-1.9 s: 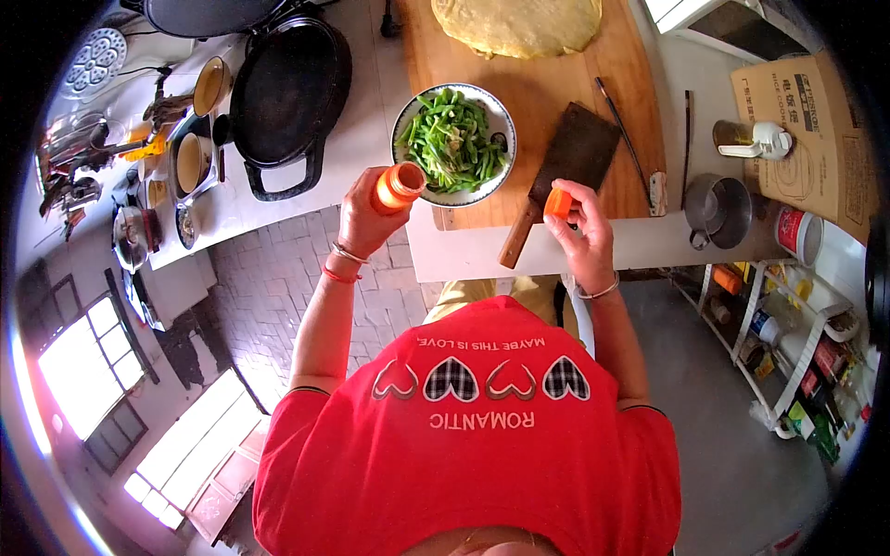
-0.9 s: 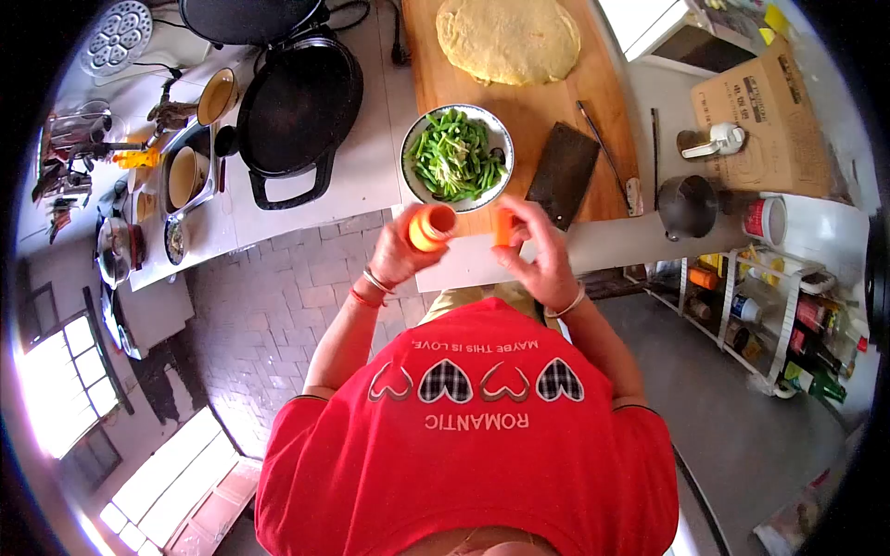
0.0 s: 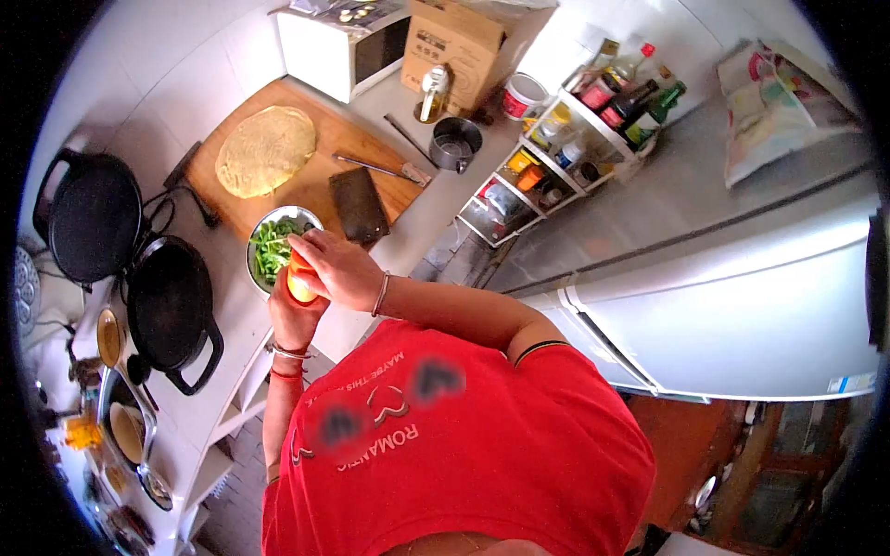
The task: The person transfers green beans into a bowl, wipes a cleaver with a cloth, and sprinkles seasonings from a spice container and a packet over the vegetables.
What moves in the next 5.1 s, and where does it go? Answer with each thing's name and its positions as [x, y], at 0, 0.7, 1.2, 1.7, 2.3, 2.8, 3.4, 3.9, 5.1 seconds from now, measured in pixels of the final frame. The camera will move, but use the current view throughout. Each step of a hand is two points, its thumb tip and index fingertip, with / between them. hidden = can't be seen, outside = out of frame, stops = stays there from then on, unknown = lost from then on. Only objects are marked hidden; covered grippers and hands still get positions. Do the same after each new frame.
orange spice bottle: [300, 282] [326, 258] [386, 239] [508, 154] [560, 138] [562, 138] [562, 138] [558, 138] [519, 171]
orange bottle cap: [300, 264] [333, 242] [406, 220] [529, 147] [556, 136] [569, 130] [569, 130] hidden hidden
left hand: [322, 289]/[301, 268] [343, 269]/[324, 253] [396, 252]/[384, 230] [430, 212]/[423, 176] [368, 234]/[365, 226] [374, 225]/[375, 217] [370, 232]/[373, 227] [382, 209]/[386, 205] [383, 216]/[388, 213]
right hand: [302, 279]/[293, 239] [331, 250]/[341, 234] [412, 232]/[406, 208] [512, 148]/[527, 140] [558, 125]/[571, 124] [534, 183]/[532, 184] [526, 181]/[535, 186] [563, 124]/[569, 126] [508, 162]/[515, 163]

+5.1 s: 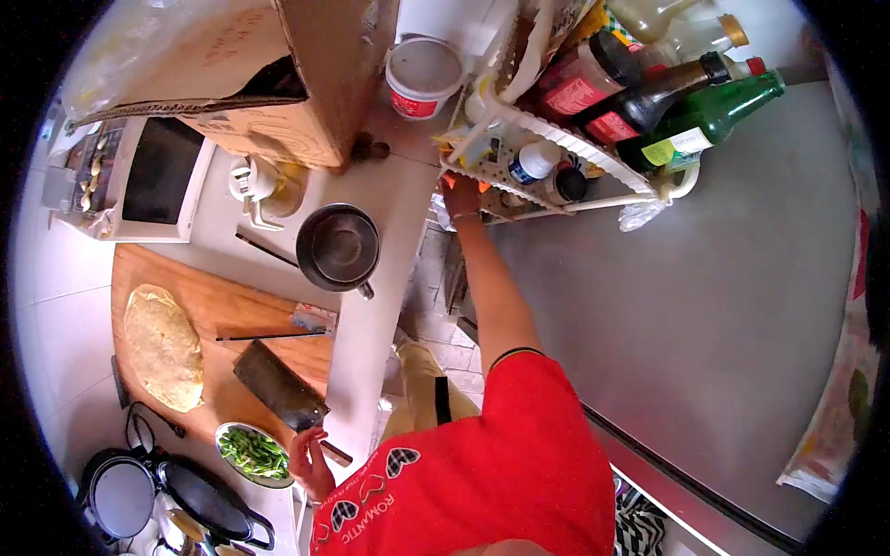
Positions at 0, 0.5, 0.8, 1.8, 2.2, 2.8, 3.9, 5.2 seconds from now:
orange spice bottle: hidden [472, 191] [478, 197] outside [318, 551] [290, 520] [261, 504] [260, 504]
orange bottle cap: hidden hidden hidden outside outside [255, 512] [267, 462] [279, 451]
left hand: [312, 440]/[314, 432] [311, 448]/[312, 443] [311, 464]/[312, 459] outside/[330, 549] [333, 551]/[307, 545] [307, 523]/[286, 514] [268, 500]/[250, 499] [267, 497]/[251, 497]
right hand: [439, 182]/[450, 175] [470, 191]/[480, 184] [484, 198]/[497, 197] outside outside [271, 511]/[252, 519] [279, 469]/[254, 457] [291, 457]/[266, 444]

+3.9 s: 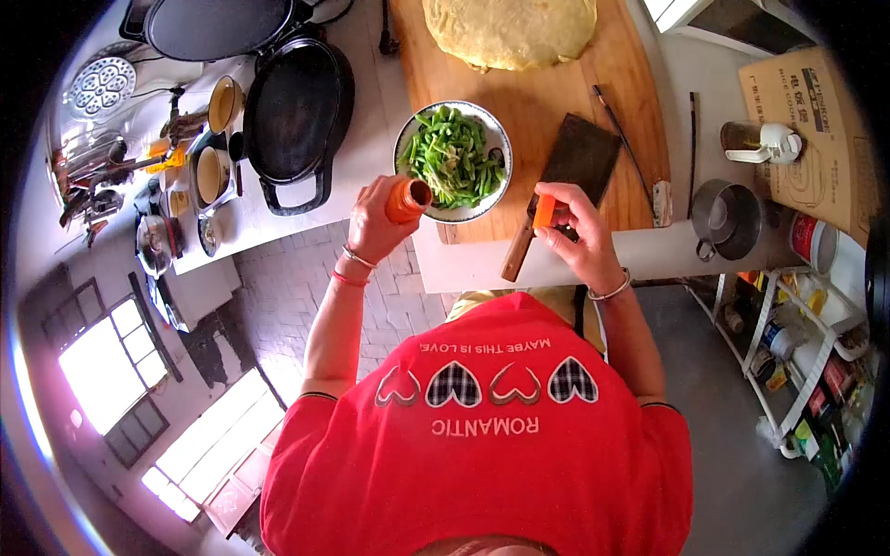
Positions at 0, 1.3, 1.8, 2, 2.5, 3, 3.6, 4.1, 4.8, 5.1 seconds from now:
orange spice bottle: [407, 200] [416, 202] [416, 195] [412, 200] [425, 256] [395, 324] [453, 353] [645, 386] [724, 299] [736, 282]
orange bottle cap: [544, 213] [568, 226] [558, 228] [561, 229] [439, 284] [406, 327] [468, 346] [656, 384] hidden hidden
left hand: [417, 207]/[407, 183] [433, 208]/[419, 185] [434, 203]/[418, 177] [431, 209]/[415, 183] [453, 272]/[440, 235] [410, 348]/[421, 314] [460, 343]/[466, 332] [597, 363]/[632, 343] [599, 268]/[609, 256] [623, 279]/[634, 267]
right hand: [539, 232]/[541, 192] [564, 243]/[571, 206] [555, 243]/[561, 207] [556, 245]/[563, 209] [453, 295]/[427, 259] [401, 341]/[397, 308] [463, 358]/[490, 336] [639, 380]/[676, 374] [744, 290]/[745, 291] [733, 277]/[737, 284]

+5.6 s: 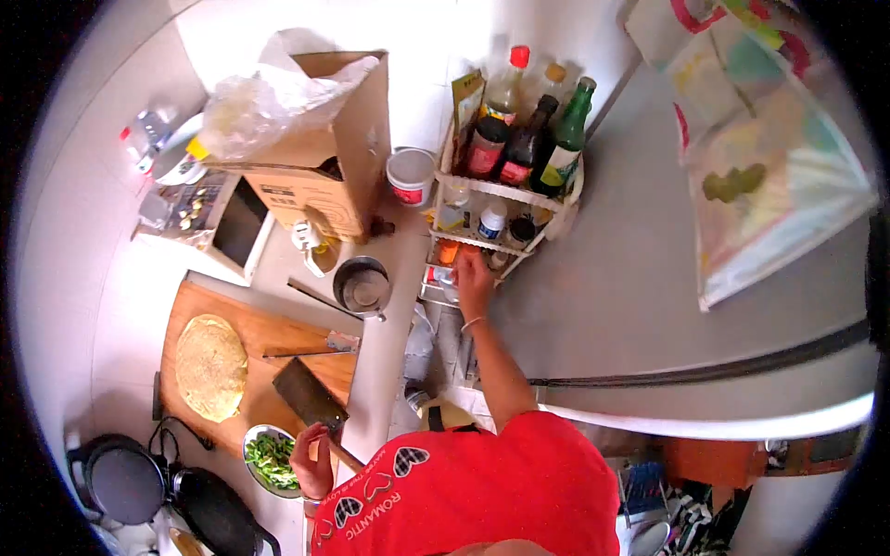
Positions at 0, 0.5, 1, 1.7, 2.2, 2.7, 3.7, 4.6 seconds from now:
red and yellow seasoning packet: [467, 104] [468, 123] [269, 367] outside [266, 527] [265, 511] stops
left hand: [323, 440]/[320, 428] [318, 496]/[313, 490] [306, 515]/[266, 512] outside [303, 541]/[287, 539] [289, 527]/[273, 527] [281, 528]/[271, 529] [281, 527]/[268, 529]
right hand: [461, 257]/[459, 258] [457, 113]/[471, 101] [261, 380]/[242, 328] outside [323, 446]/[315, 445] [334, 431]/[328, 433] [326, 417]/[321, 418] [329, 418]/[325, 419]

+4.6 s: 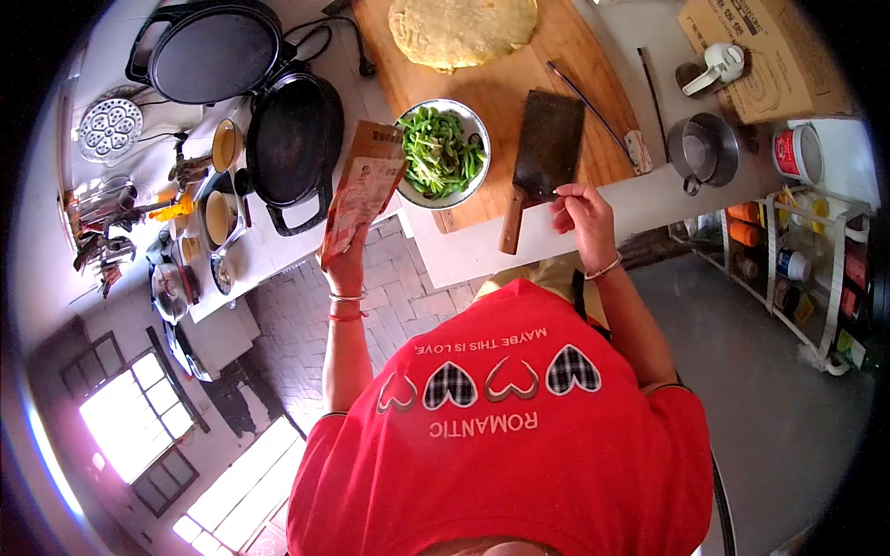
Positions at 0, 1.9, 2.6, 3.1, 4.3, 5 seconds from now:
red and yellow seasoning packet: [363, 190] [369, 202] [374, 175] [367, 182] [390, 161] hidden
left hand: [363, 224]/[346, 213] [374, 238]/[359, 228] [363, 221]/[352, 222] [363, 228]/[351, 233] [427, 234]/[441, 199] [523, 224]/[550, 209]

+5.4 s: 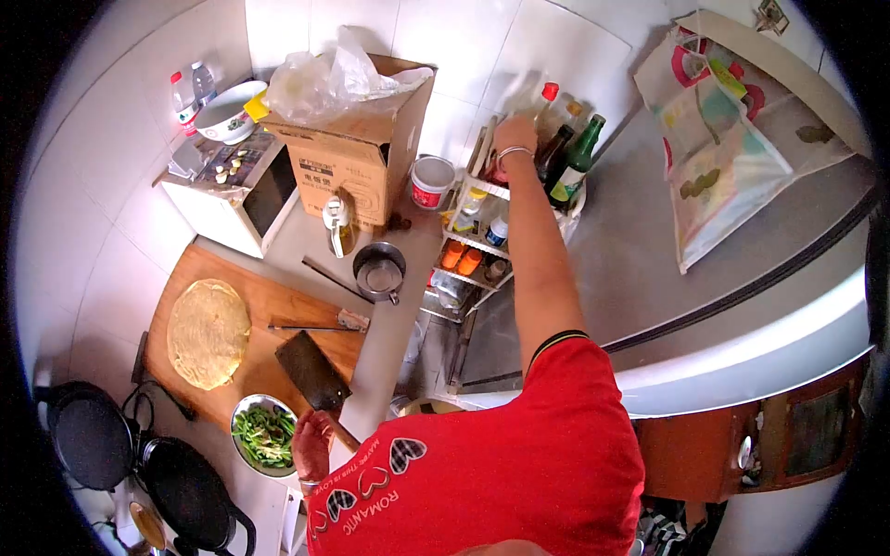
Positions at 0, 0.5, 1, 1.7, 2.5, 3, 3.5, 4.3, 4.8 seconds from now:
small white sachet: hidden hidden hidden [285, 478] [263, 445] [256, 418] [241, 425] [267, 436] [261, 411]
left hand: [308, 423]/[310, 409] [300, 414]/[305, 402] [315, 430]/[318, 417] [281, 485]/[283, 480] [271, 456]/[273, 451] [304, 460]/[303, 455] [310, 489]/[307, 486] [321, 511]/[319, 508] [317, 505]/[313, 500]
right hand: [496, 116]/[506, 126] [545, 196]/[549, 195] [552, 191]/[552, 198] [282, 474]/[277, 470] [269, 446]/[268, 443] [258, 419]/[261, 420] [246, 425]/[247, 424] [269, 437]/[271, 436] [263, 412]/[266, 414]

